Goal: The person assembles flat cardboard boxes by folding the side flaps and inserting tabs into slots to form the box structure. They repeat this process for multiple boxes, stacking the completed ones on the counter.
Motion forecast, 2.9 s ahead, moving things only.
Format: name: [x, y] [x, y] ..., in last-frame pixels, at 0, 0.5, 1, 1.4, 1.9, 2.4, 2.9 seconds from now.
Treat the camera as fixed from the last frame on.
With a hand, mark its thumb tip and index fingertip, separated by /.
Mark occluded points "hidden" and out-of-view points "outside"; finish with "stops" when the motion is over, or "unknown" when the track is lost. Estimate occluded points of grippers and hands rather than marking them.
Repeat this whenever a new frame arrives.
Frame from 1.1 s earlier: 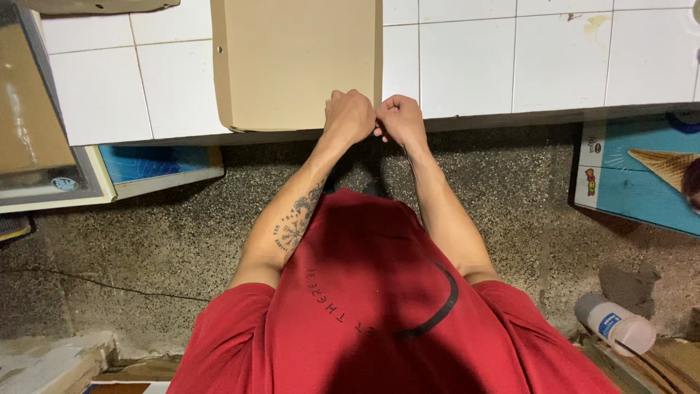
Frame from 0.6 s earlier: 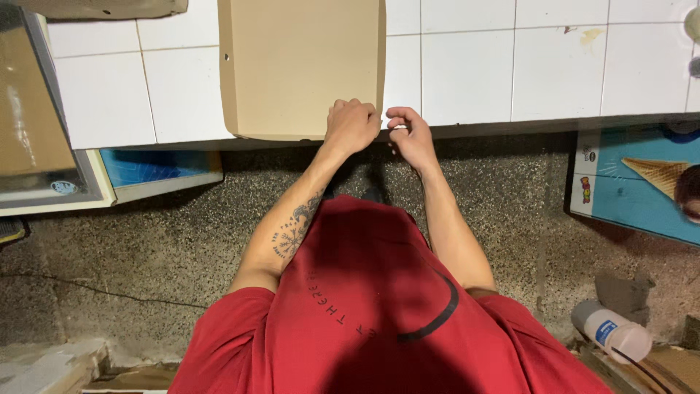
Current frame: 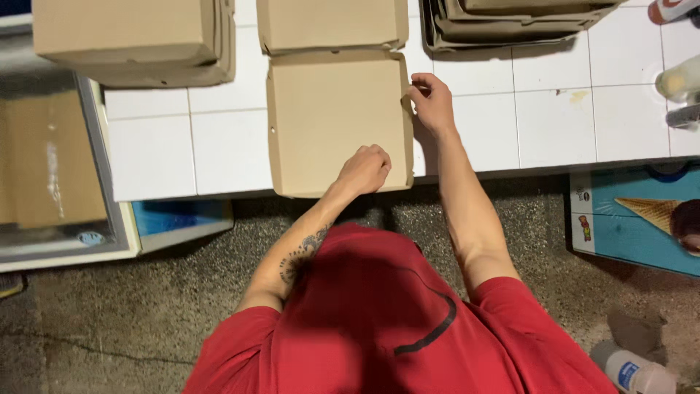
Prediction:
left hand: [385, 166]/[385, 165] [365, 68]/[374, 59] [368, 57]/[376, 54] [368, 54]/[378, 51] [364, 61]/[382, 54] [363, 54]/[373, 44] [265, 88]/[258, 73]
right hand: [411, 88]/[413, 78] [405, 53]/[396, 52] [396, 48]/[394, 53] [394, 52]/[396, 57] [394, 50]/[396, 57] [413, 55]/[404, 41] [296, 81]/[287, 77]

